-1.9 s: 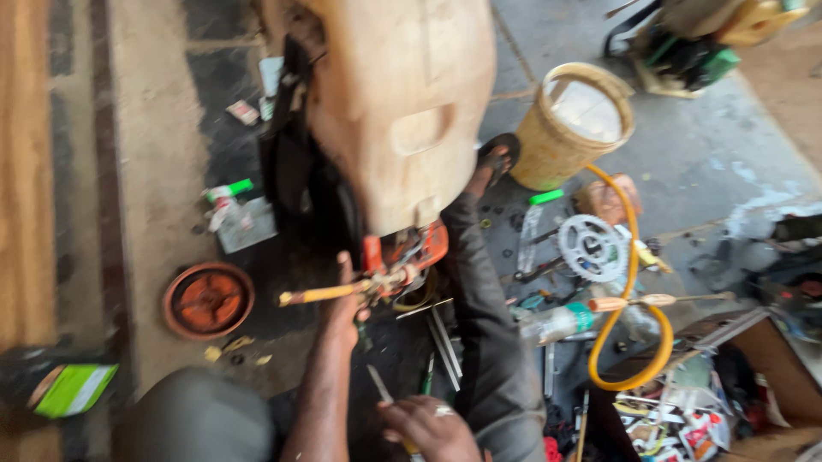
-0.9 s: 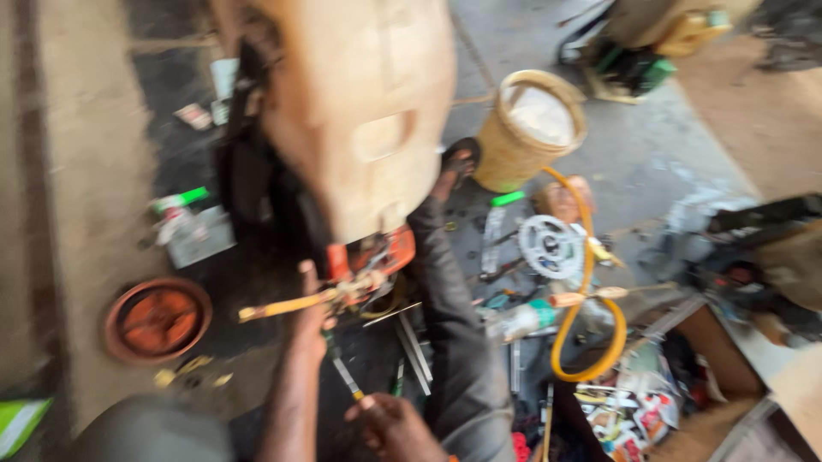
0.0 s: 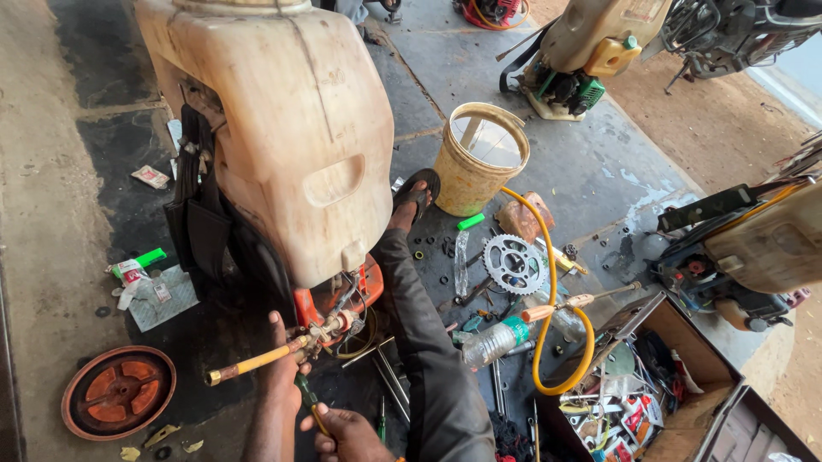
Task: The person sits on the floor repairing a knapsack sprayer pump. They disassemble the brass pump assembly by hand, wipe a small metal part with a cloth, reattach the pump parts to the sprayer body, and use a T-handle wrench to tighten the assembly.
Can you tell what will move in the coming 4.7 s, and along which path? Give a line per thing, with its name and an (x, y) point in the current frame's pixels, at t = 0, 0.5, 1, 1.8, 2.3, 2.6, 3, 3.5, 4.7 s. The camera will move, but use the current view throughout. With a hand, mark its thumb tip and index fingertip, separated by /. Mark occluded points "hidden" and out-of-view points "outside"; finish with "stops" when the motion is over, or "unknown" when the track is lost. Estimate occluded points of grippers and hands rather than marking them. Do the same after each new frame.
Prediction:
knapsack sprayer with cream tank and brass valve: (289, 160) (287, 163) (287, 159) (303, 171) (293, 172) (315, 204) (323, 208) (343, 188) (333, 204)
screwdriver with green handle and yellow shaft: (316, 413) (455, 416) (428, 366) (388, 293) (384, 272) (392, 321) (484, 338) (535, 372) (356, 387)
left hand: (272, 311)/(302, 328) (266, 309)/(302, 325) (260, 305)/(299, 322) (270, 314)/(301, 327) (261, 316)/(294, 336) (263, 326)/(295, 361) (258, 340)/(282, 362) (249, 333)/(290, 360) (261, 341)/(286, 360)
right hand: (321, 405)/(306, 426) (424, 422)/(413, 430) unknown

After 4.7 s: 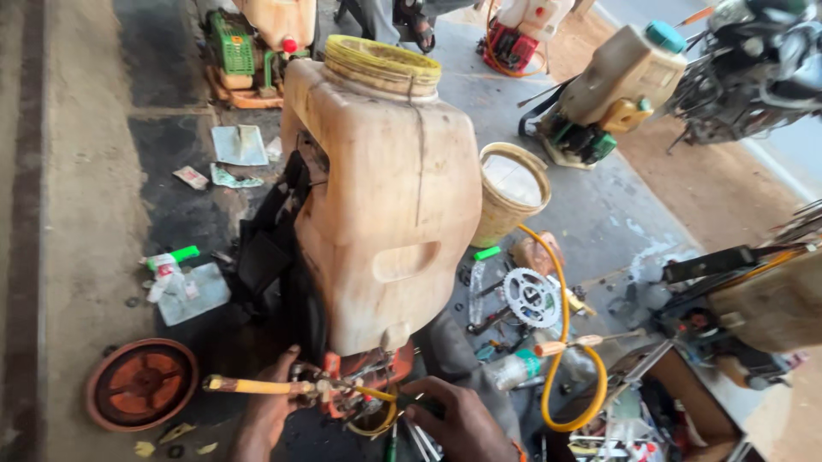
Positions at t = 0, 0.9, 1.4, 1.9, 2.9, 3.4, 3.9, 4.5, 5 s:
knapsack sprayer with cream tank and brass valve: (375, 225) (402, 208) (406, 209) (405, 211) (394, 218) (382, 219) (391, 212) (405, 208) (409, 209)
screwdriver with green handle and yellow shaft: (392, 398) (392, 385) (396, 379) (395, 382) (381, 385) (381, 377) (385, 374) (376, 370) (374, 374)
left hand: (295, 347)/(316, 368) (305, 341)/(322, 368) (304, 340)/(323, 364) (306, 340)/(322, 362) (304, 353)/(314, 362) (304, 352)/(313, 361) (306, 353)/(315, 349) (304, 350)/(315, 364) (305, 353)/(317, 366)
right hand: (409, 415)/(406, 393) (419, 409)/(399, 379) (417, 394)/(403, 370) (412, 387)/(406, 374) (402, 391)/(397, 386) (386, 394)/(384, 389) (393, 387)/(398, 386) (399, 390)/(394, 371) (407, 391)/(392, 369)

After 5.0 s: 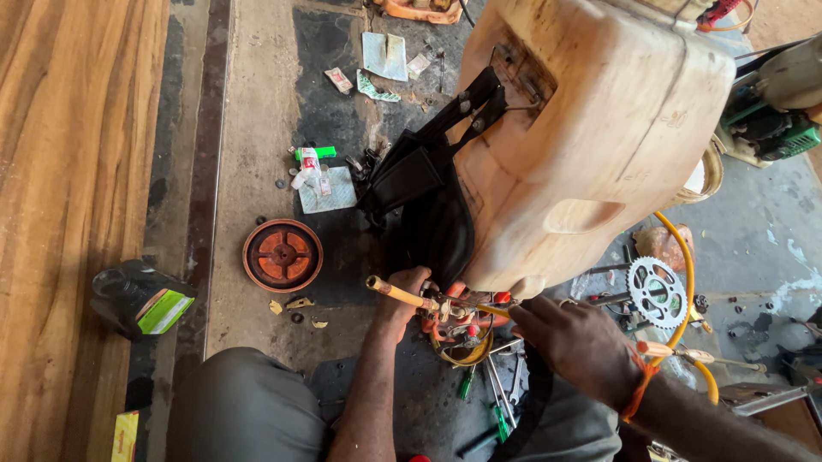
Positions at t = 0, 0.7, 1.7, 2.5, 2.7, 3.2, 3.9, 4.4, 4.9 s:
knapsack sprayer with cream tank and brass valve: (572, 160) (554, 162) (571, 161) (575, 166) (572, 164) (575, 166) (580, 168) stops
screwdriver with green handle and yellow shaft: (501, 312) (504, 323) (511, 325) (507, 326) (500, 318) (501, 318) (511, 359) (502, 346) (498, 347)
right hand: (531, 338)/(520, 313) (511, 324)/(506, 318) (514, 327)/(518, 353) (512, 330)/(523, 343) (523, 325)/(520, 322) (511, 323)/(512, 332) (513, 377)/(515, 353) (511, 366)/(511, 343) (511, 375)/(505, 343)

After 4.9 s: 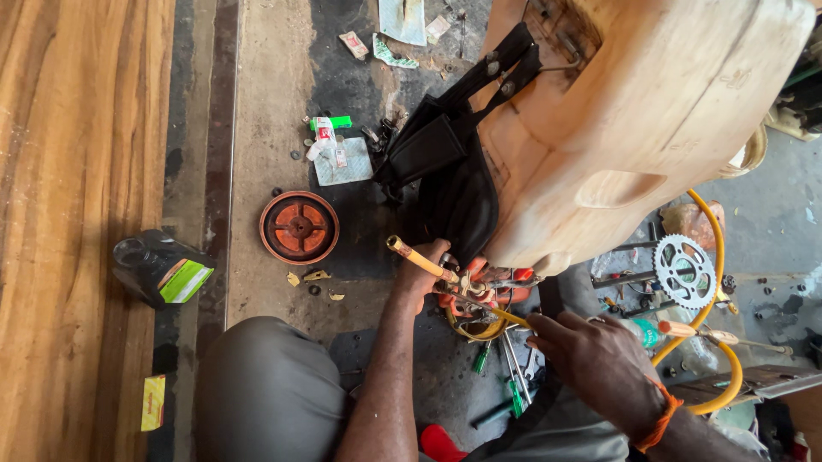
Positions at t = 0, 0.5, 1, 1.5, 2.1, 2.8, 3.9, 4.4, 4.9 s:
knapsack sprayer with cream tank and brass valve: (614, 139) (613, 137) (615, 137) (615, 127) (619, 131) (621, 126) (599, 130) (607, 122) (607, 125)
screwdriver with green handle and yellow shaft: (519, 321) (516, 321) (526, 328) (530, 321) (538, 322) (538, 324) (523, 322) (517, 319) (515, 315)
left hand: (448, 243)/(454, 261) (446, 228)/(452, 261) (437, 223)/(451, 261) (442, 223)/(455, 263) stops
right hand: (532, 349)/(527, 318) (523, 337)/(530, 330) (531, 324)/(541, 342) (537, 327)/(537, 326) (535, 316)/(539, 343) (535, 319)/(536, 341) (535, 324)/(531, 332) (533, 327)/(536, 331) (529, 341)/(526, 317)

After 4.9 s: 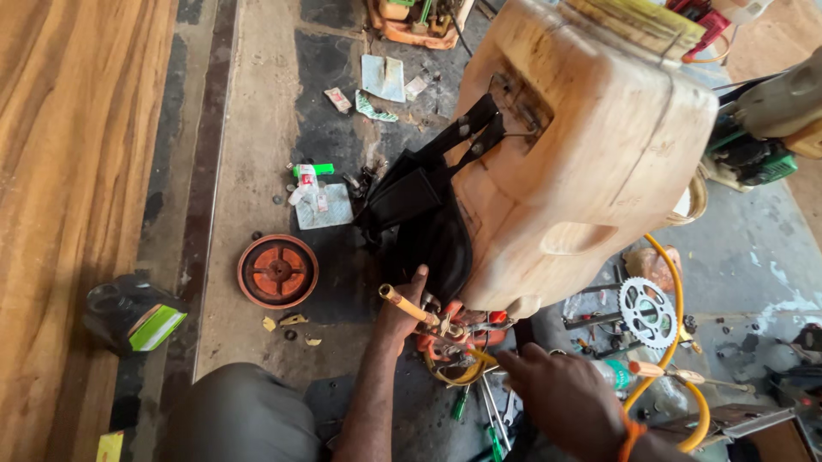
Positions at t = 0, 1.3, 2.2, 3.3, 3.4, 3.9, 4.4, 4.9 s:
knapsack sprayer with cream tank and brass valve: (565, 182) (532, 181) (565, 179) (556, 186) (543, 186) (537, 184) (556, 175) (565, 185)
screwdriver with green handle and yellow shaft: (491, 359) (477, 365) (507, 356) (489, 334) (489, 333) (493, 332) (496, 330) (486, 333)
left hand: (423, 271)/(434, 310) (419, 274)/(428, 306) (424, 277)/(430, 308) (421, 269)/(427, 301) (420, 266)/(426, 296) (425, 267)/(432, 300) (427, 275)/(433, 284) (428, 280)/(434, 307)
right hand: (505, 386)/(501, 361) (514, 415)/(493, 369) (516, 377)/(511, 351) (520, 369)/(502, 329) (515, 363)/(501, 323) (507, 348)/(504, 322) (515, 359)/(502, 332) (512, 354)/(503, 334)

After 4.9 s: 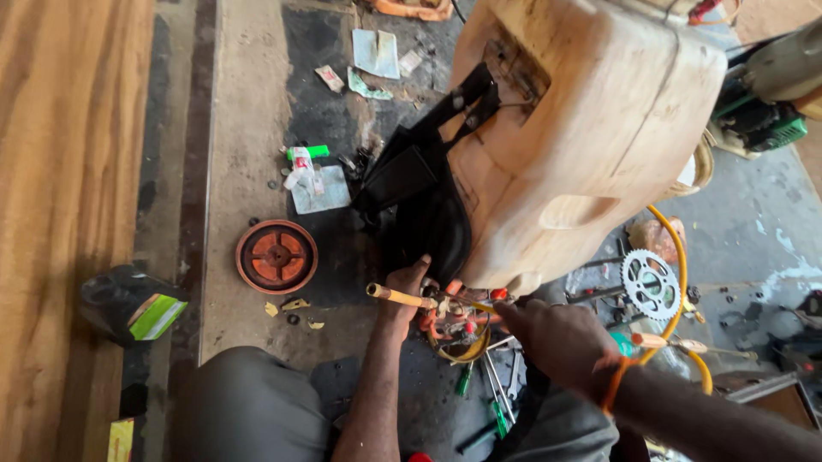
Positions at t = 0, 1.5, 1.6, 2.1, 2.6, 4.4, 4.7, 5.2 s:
knapsack sprayer with cream tank and brass valve: (565, 157) (554, 166) (556, 164) (531, 186) (519, 200) hidden (487, 233) (486, 185)
screwdriver with green handle and yellow shaft: (488, 308) (502, 317) (489, 311) (530, 342) outside outside outside hidden
left hand: (429, 258)/(436, 284) (424, 253)/(435, 288) (422, 252)/(437, 290) (426, 255)/(438, 282) (441, 268)/(452, 292) unknown
right hand: (514, 327)/(504, 308) (513, 329)/(508, 305) (519, 337)/(503, 303) (525, 351)/(518, 342) outside outside outside outside

